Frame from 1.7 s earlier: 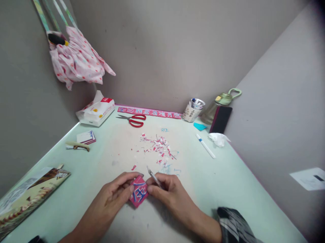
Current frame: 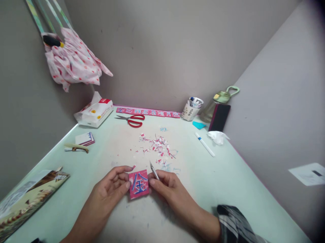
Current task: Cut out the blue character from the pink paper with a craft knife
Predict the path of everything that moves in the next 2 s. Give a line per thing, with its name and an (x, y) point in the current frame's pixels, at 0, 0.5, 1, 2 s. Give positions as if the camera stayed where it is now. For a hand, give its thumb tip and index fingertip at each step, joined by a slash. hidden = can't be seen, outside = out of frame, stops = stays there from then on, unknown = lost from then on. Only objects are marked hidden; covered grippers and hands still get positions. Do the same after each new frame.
pink paper square with blue character: (139, 184) (139, 184) (138, 184) (144, 190)
left hand: (131, 178)/(131, 170) (131, 178)/(131, 170) (130, 177)/(129, 170) (134, 196)/(143, 175)

